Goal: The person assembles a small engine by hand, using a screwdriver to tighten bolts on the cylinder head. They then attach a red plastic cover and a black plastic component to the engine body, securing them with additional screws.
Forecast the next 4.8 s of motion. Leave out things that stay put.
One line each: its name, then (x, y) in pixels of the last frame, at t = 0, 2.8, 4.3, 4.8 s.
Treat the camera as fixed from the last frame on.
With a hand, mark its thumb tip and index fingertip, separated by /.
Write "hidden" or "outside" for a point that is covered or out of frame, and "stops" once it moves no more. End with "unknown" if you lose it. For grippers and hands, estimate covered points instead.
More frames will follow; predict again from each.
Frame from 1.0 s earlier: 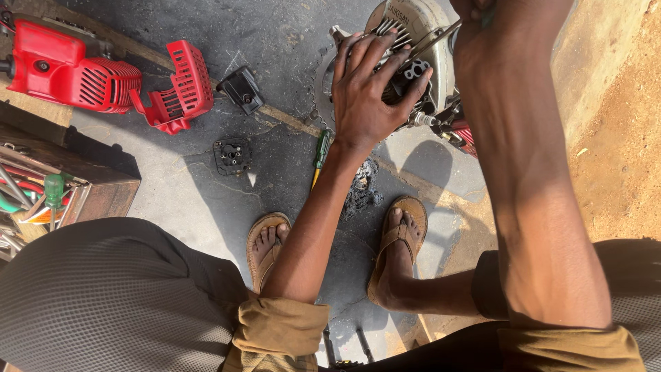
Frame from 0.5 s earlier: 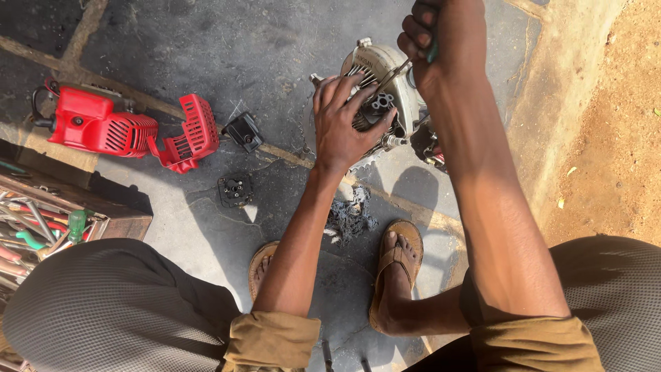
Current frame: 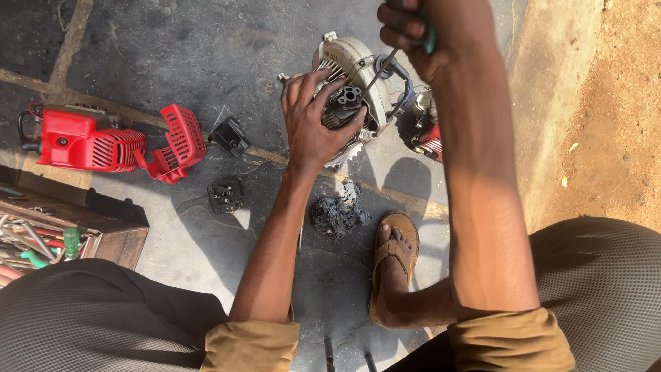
small metal engine: (344, 93) (339, 100) (350, 107) (351, 107)
green T-handle screwdriver: (393, 56) hidden (371, 92) (371, 92)
right hand: outside (323, 120)/(321, 97) (308, 269)/(306, 253) (310, 263)/(306, 248)

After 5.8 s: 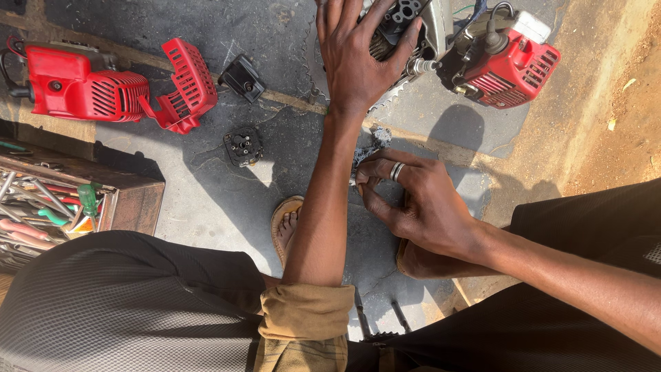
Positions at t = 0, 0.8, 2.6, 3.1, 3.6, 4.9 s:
small metal engine: (400, 25) (398, 29) (401, 10) (403, 6) (410, 6) (403, 3)
left hand: (417, 31)/outside (414, 31)/outside (429, 58)/outside (430, 80)/outside stops
right hand: (368, 196)/(361, 181) (354, 218)/(345, 203) unknown

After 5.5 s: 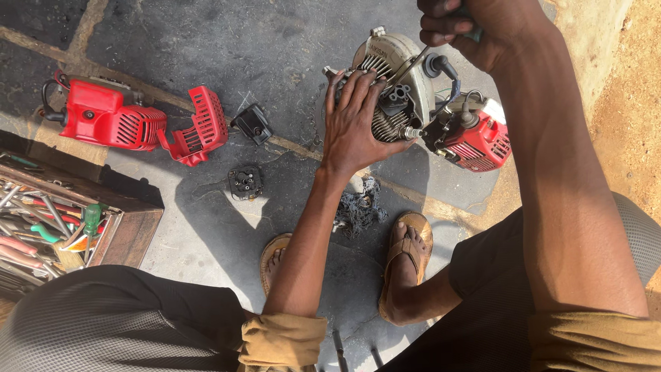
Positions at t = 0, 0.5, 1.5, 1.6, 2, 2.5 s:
green T-handle screwdriver: (423, 52) (418, 50) (410, 59) (413, 59) (412, 63) (419, 57)
left hand: (413, 147)/(379, 83) (412, 149)/(380, 83) (412, 151)/(378, 87) (412, 150)/(377, 87) (413, 147)/(377, 84) (391, 155)/(373, 81)
right hand: outside outside/(463, 2) (421, 15)/(447, 19) (422, 11)/(448, 18) (411, 3)/(410, 15) (404, 7)/(401, 9)

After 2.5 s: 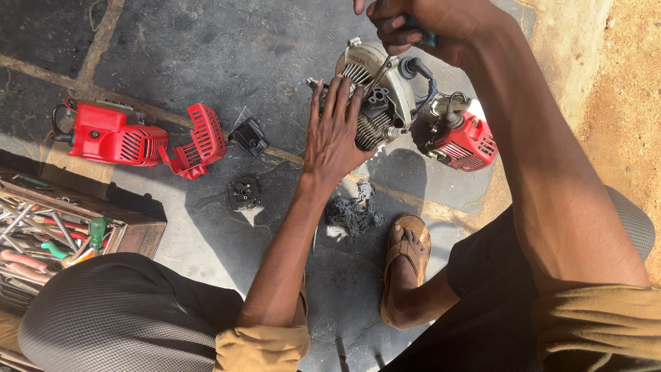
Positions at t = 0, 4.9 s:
green T-handle screwdriver: (387, 60) (375, 37)
left hand: (378, 156)/(356, 86) (396, 96)/(343, 86)
right hand: (368, 15)/(366, 17) outside/(398, 16)

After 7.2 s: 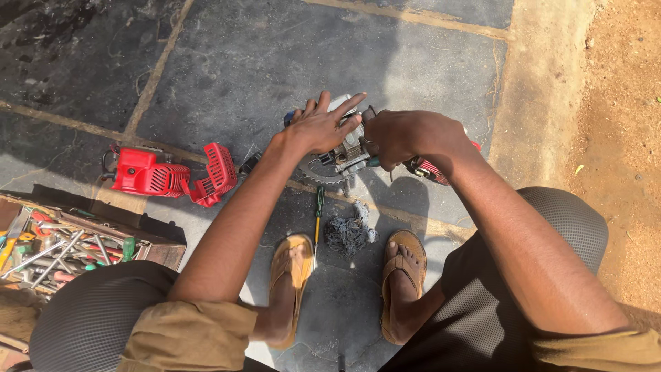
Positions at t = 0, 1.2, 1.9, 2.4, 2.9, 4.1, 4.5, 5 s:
small metal engine: (339, 148) (342, 145) (384, 131) (401, 133) (393, 139) (369, 134) stops
green T-handle screwdriver: (388, 168) (350, 221) stops
red vented plastic cover: (214, 176) (214, 176) (214, 176) (214, 176) (209, 182) (355, 227) (410, 135) (388, 71)
left hand: (359, 121)/(363, 96) (355, 146)/(362, 102) (364, 160)/(396, 100) (384, 156)/(413, 95) (375, 164)/(405, 101) (353, 165)/(378, 98) (355, 169)/(380, 99) (356, 167)/(383, 95)
right hand: (393, 168)/(384, 149) (381, 226)/(372, 225) (292, 227)/(292, 221) (281, 203)/(276, 189) (249, 200)/(225, 193) (409, 278)/(418, 216) (435, 184)/(440, 132) (423, 161)/(406, 117)

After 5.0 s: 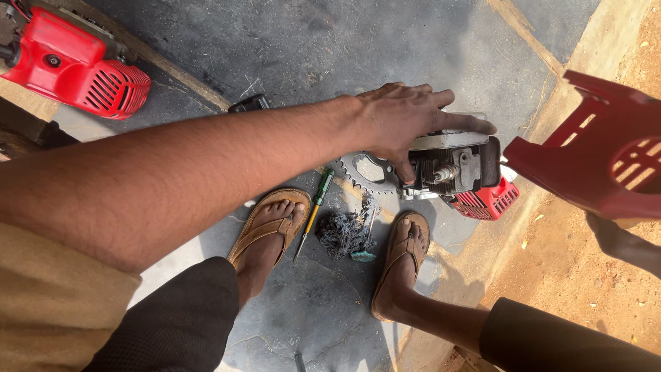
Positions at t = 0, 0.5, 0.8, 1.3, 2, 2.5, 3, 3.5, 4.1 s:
small metal engine: (452, 160) (449, 154) (455, 151) (455, 145) (455, 138) stops
red vented plastic cover: (599, 150) (531, 182) (492, 185) (477, 175) (488, 169) (493, 168) (510, 176) (497, 171) (486, 167)
left hand: (404, 187)/(490, 128) (403, 185)/(490, 109) (400, 183)/(492, 112) (403, 185)/(499, 108) (403, 177)/(499, 102) (406, 173)/(501, 98) (405, 169)/(501, 96) (408, 173)/(502, 96) (409, 178)/(504, 98)
right hand: (529, 244)/(533, 184) (522, 235)/(509, 178) (515, 227)/(493, 179) (509, 217)/(503, 132) (527, 203)/(517, 124) (526, 199)/(520, 121) (522, 196)/(518, 119) stops

